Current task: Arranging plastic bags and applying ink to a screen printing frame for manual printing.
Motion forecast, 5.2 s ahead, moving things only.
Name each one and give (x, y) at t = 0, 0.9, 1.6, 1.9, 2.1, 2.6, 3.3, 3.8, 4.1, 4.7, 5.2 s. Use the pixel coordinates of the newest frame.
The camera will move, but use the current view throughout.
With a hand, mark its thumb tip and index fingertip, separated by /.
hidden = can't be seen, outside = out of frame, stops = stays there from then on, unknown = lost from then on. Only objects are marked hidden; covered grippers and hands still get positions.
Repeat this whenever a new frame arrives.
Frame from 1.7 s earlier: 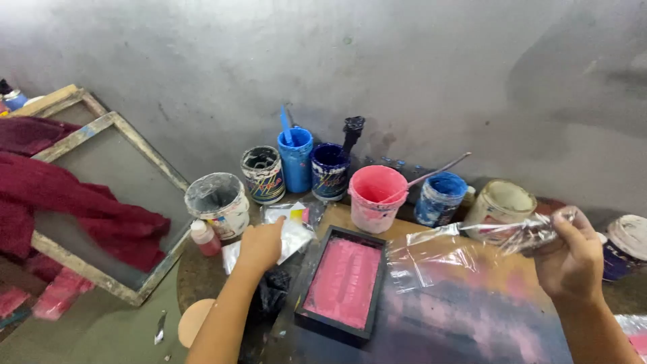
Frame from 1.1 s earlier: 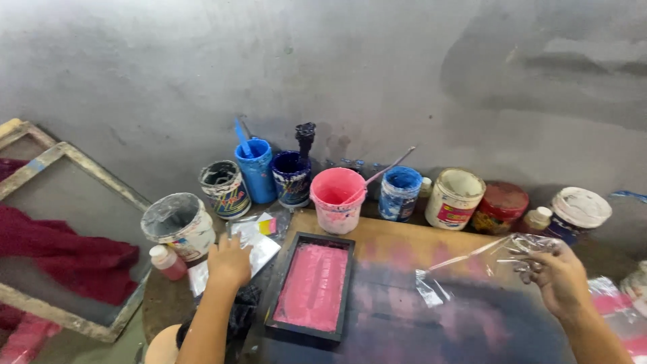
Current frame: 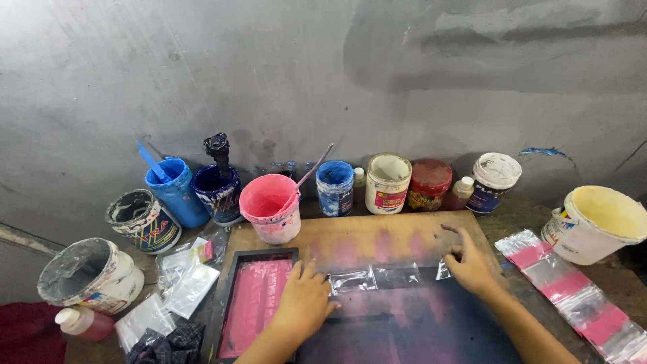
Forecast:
clear plastic bag strip: (389, 271) (375, 266) (387, 265) (392, 268) (396, 259) (384, 255) (375, 266) (375, 269) (374, 271) stops
left hand: (341, 305)/(325, 289) (325, 296)/(327, 257) (337, 309)/(327, 283) (318, 290)/(325, 278) (314, 269)/(320, 266) (298, 269)/(308, 247) (323, 292)/(318, 281) (308, 296)/(316, 285) (309, 295)/(315, 287) stops
right hand: (450, 258)/(442, 227) (434, 270)/(423, 252) (452, 262)/(449, 263) (457, 255)/(458, 255) (461, 246)/(464, 245) (452, 257)/(449, 250) (444, 258)/(440, 251) (438, 283)/(426, 248) (436, 280)/(427, 249) (434, 285)/(423, 249) (436, 287)/(428, 248)

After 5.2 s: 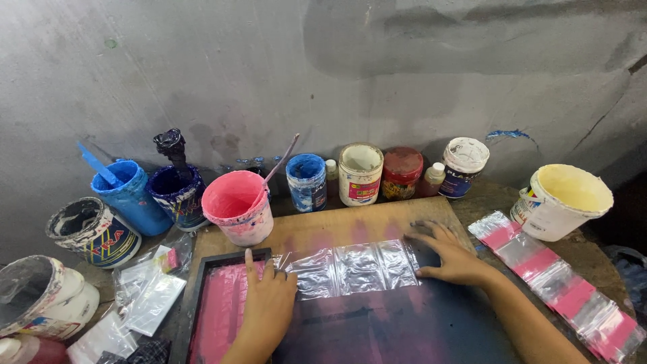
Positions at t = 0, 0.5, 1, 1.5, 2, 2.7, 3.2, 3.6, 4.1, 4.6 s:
clear plastic bag strip: (346, 270) (343, 271) (324, 278) stops
small black frame with pink printing screen: (227, 310) (227, 310) (227, 310) (230, 316) (235, 312) (297, 294) (385, 259) (397, 263) (400, 262) (403, 259)
left hand: (281, 294)/(287, 288) (283, 290)/(282, 256) (289, 291)/(280, 272) (214, 277)/(209, 257) (186, 321)/(194, 326) (251, 323)/(249, 292) (351, 287)/(343, 258) (366, 289)/(357, 263) (374, 290)/(358, 258) (377, 288)/(362, 254)
right hand: (415, 275)/(405, 236) (415, 277)/(401, 241) (415, 274)/(403, 237) (413, 238)/(405, 228) (291, 330)/(277, 308) (348, 290)/(346, 293) (426, 245)/(434, 263) (428, 242)/(448, 256) (427, 241)/(443, 261) (431, 241)/(444, 260)

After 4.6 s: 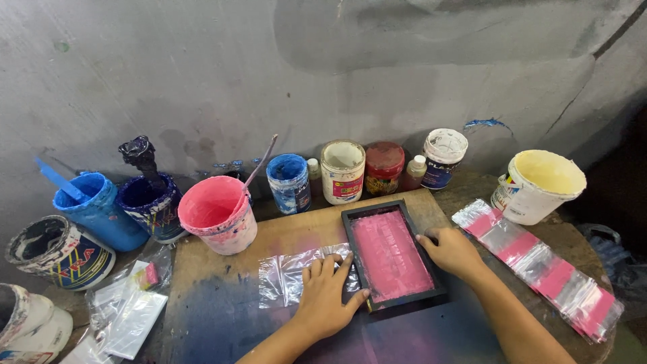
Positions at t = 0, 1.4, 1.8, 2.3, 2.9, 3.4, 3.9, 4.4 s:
pink ink bucket: (218, 214) (218, 214) (218, 214) (218, 214) (226, 214) (223, 216) (300, 213) (313, 222)
pink-stained stirring stick: (255, 172) (255, 172) (255, 172) (255, 172) (255, 172) (279, 196) (359, 206) (371, 228)
left hand: (368, 289)/(351, 255) (361, 289)/(352, 267) (369, 296)/(357, 266) (352, 288)/(347, 268) (231, 249)/(192, 234) (251, 246)/(181, 222) (324, 244)/(256, 204) (326, 248)/(277, 206)
right hand: (418, 236)/(432, 253) (419, 241)/(423, 246) (420, 241)/(422, 220) (420, 236)/(417, 234) (276, 256)/(265, 234) (257, 253)/(257, 219) (358, 227)/(346, 191) (390, 239)/(378, 233)

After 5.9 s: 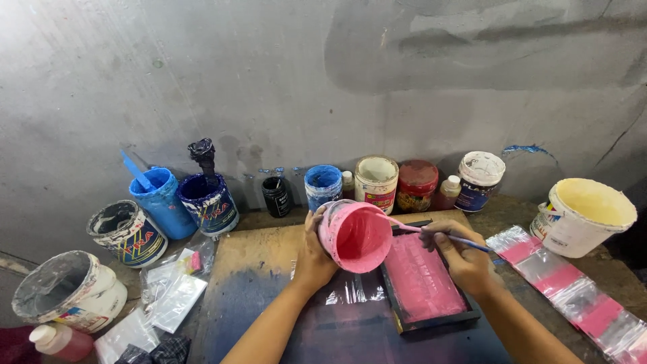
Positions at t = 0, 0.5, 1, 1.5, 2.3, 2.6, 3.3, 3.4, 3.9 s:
pink ink bucket: (355, 236) (355, 236) (352, 234) (352, 235) (354, 234) (348, 229) (338, 215) (335, 215) (284, 220)
pink-stained stirring stick: (425, 232) (419, 240) (417, 239) (419, 239) (421, 236) (416, 240) (389, 226) (385, 223) (320, 212)
left hand: (356, 255)/(322, 215) (357, 256)/(325, 219) (355, 254)/(323, 216) (353, 254)/(323, 217) (354, 253)/(322, 215) (347, 253)/(315, 215) (350, 254)/(306, 208) (347, 254)/(304, 207) (302, 258)/(275, 209)
right hand: (437, 230)/(422, 231) (435, 236)/(423, 243) (433, 236)/(421, 243) (432, 237)/(419, 243) (431, 238)/(419, 243) (431, 237)/(419, 244) (416, 234)/(412, 209) (415, 238)/(410, 214) (419, 236)/(409, 225)

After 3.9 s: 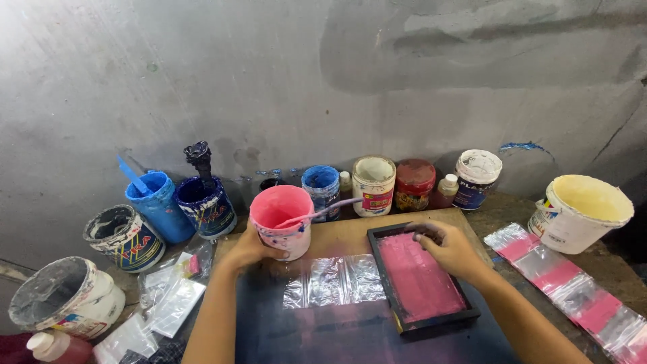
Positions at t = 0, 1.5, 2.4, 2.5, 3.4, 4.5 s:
small black frame with pink printing screen: (421, 277) (421, 274) (448, 242) (429, 248) (431, 259) (406, 273)
left hand: (301, 259)/(274, 210) (369, 319)/(376, 293) (366, 320)/(366, 300) (367, 320)/(367, 300) (359, 308)/(359, 280) (350, 293)/(347, 289)
right hand: (417, 235)/(407, 224) (443, 245)/(439, 243) (469, 221)/(471, 217) (449, 227)/(448, 220) (454, 238)/(455, 234) (429, 251)/(428, 246)

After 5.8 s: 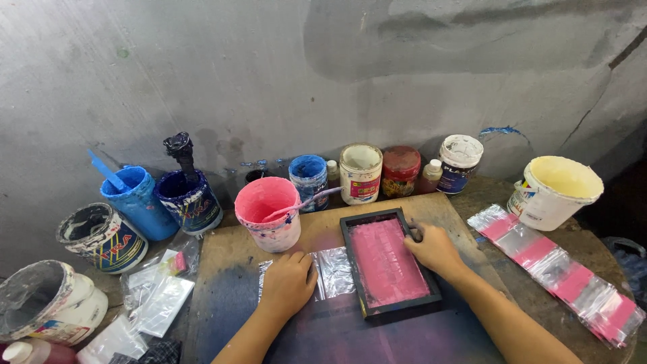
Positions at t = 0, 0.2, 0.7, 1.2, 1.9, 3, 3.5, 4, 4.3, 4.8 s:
small black frame with pink printing screen: (388, 263) (392, 262) (397, 261) (404, 256) (390, 259) (388, 257) (388, 258) (387, 261) stops
right hand: (410, 239)/(410, 240) (413, 237)/(409, 222) (416, 236)/(415, 221) (423, 232)/(421, 220) (409, 235)/(404, 227) (407, 233)/(407, 220) (407, 234)/(406, 224) (407, 237)/(406, 222) stops

